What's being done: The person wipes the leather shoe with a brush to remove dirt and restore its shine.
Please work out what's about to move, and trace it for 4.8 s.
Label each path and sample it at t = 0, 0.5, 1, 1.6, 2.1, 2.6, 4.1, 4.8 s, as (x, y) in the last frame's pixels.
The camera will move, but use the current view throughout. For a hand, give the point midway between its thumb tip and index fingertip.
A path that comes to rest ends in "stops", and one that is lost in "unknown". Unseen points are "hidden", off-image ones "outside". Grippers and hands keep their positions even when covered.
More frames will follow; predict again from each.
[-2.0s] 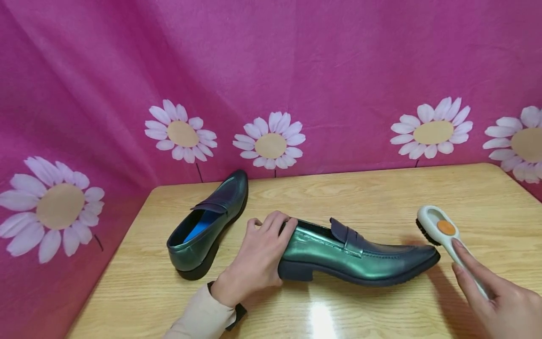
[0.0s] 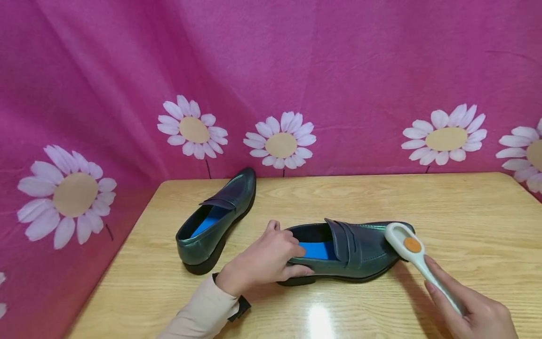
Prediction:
white shoe brush with orange button: (421, 263) (420, 264) (398, 272) (434, 258) (432, 258) (403, 272) (420, 264) (416, 266)
right hand: (425, 262) (422, 262) (402, 269) (433, 260) (431, 262) (407, 269) (422, 267) (417, 269)

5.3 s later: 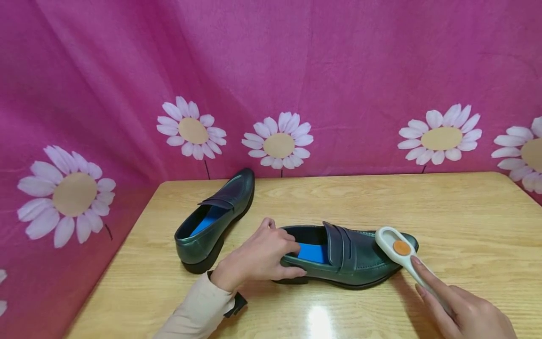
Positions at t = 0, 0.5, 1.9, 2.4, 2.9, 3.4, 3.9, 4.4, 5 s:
white shoe brush with orange button: (411, 264) (395, 271) (401, 264) (387, 264) (379, 247) (369, 241) (366, 271) (351, 226) (363, 281)
right hand: (411, 266) (396, 269) (403, 263) (390, 265) (377, 246) (370, 245) (366, 275) (353, 229) (361, 284)

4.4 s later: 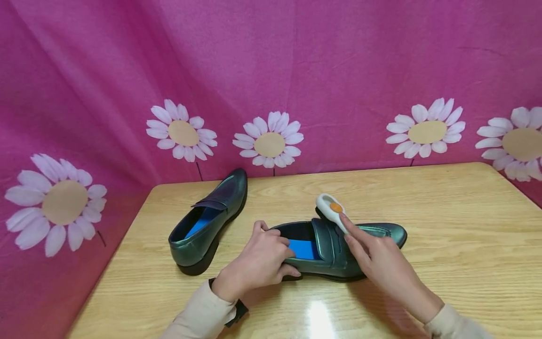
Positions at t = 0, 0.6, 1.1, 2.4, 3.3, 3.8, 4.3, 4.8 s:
dark green leather loafer: (335, 250) (335, 248) (334, 250) (333, 247) (326, 224) (330, 258) stops
white shoe brush with orange button: (341, 221) (354, 273) (332, 228) (359, 276) (427, 255) (424, 255) (378, 270) (402, 260)
left hand: (299, 265) (299, 263) (299, 262) (290, 239) (278, 220) (276, 275) (285, 283) (283, 283)
right hand: (344, 225) (352, 276) (333, 236) (361, 284) (433, 255) (426, 256) (389, 269) (400, 264)

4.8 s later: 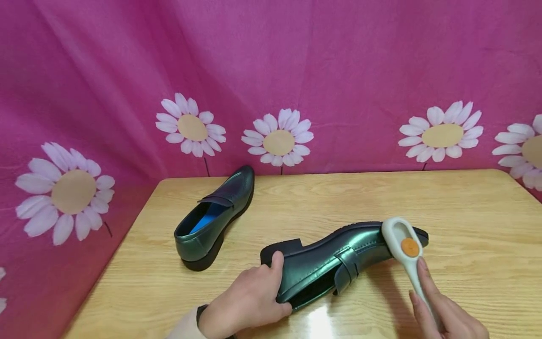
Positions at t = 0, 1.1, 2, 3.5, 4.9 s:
white shoe brush with orange button: (414, 266) (402, 271) hidden (386, 277) hidden
left hand: (289, 284) (279, 257) (277, 265) (288, 266) (288, 268)

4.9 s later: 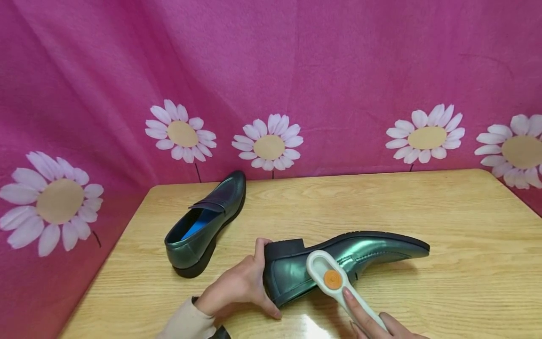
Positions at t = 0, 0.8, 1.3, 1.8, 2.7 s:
white shoe brush with orange button: hidden hidden (350, 277) (336, 281) (313, 287)

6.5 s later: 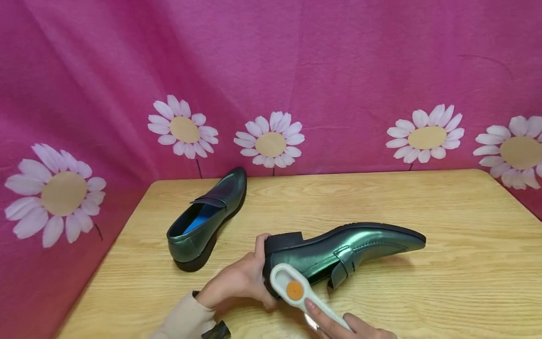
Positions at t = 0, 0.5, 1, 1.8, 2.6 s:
dark green leather loafer: (339, 253) (338, 249) (337, 233) (289, 242) (249, 219)
white shoe brush with orange button: (307, 302) (345, 285) (377, 271) (443, 242) (435, 252)
left hand: (279, 264) (275, 258) (273, 232) (243, 228) (227, 227)

